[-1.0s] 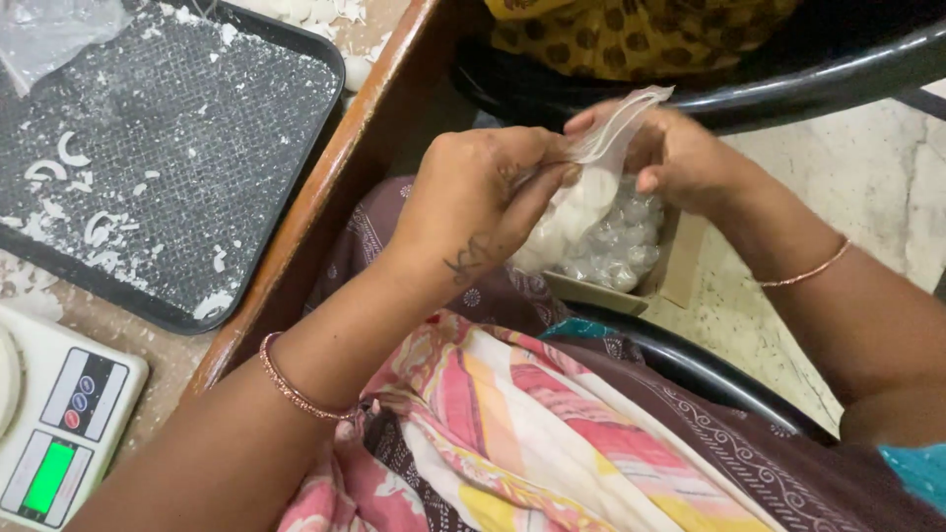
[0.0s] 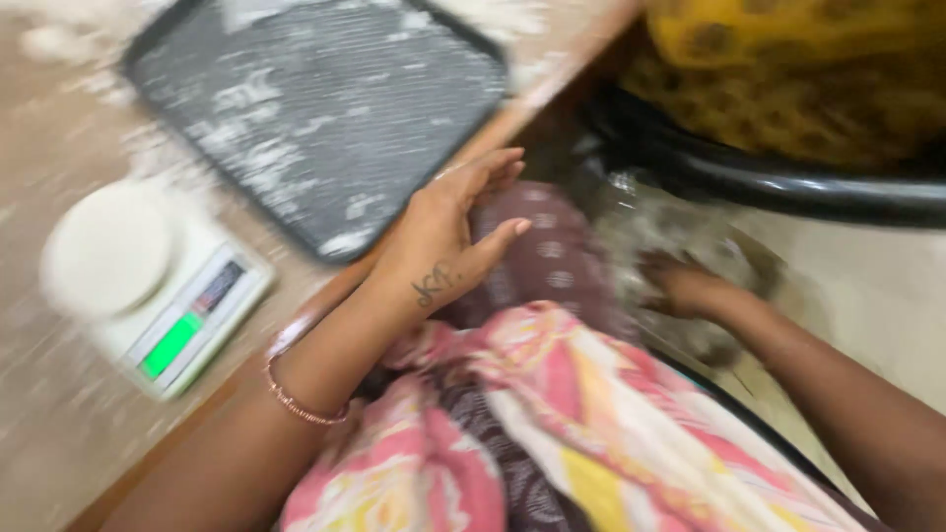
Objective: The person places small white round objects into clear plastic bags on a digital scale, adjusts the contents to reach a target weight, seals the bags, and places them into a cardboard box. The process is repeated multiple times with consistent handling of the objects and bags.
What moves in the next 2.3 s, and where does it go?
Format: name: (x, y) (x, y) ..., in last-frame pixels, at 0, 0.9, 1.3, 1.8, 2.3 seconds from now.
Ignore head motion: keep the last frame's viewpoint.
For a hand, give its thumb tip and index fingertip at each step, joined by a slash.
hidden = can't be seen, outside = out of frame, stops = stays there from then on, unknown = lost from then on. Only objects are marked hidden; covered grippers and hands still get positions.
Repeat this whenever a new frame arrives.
left hand: (516, 226)/(507, 152) outside outside outside outside
right hand: (647, 306)/(643, 261) (99, 233)/(75, 203) (102, 203)/(93, 179) (106, 221)/(96, 204) (51, 258)/(48, 235)

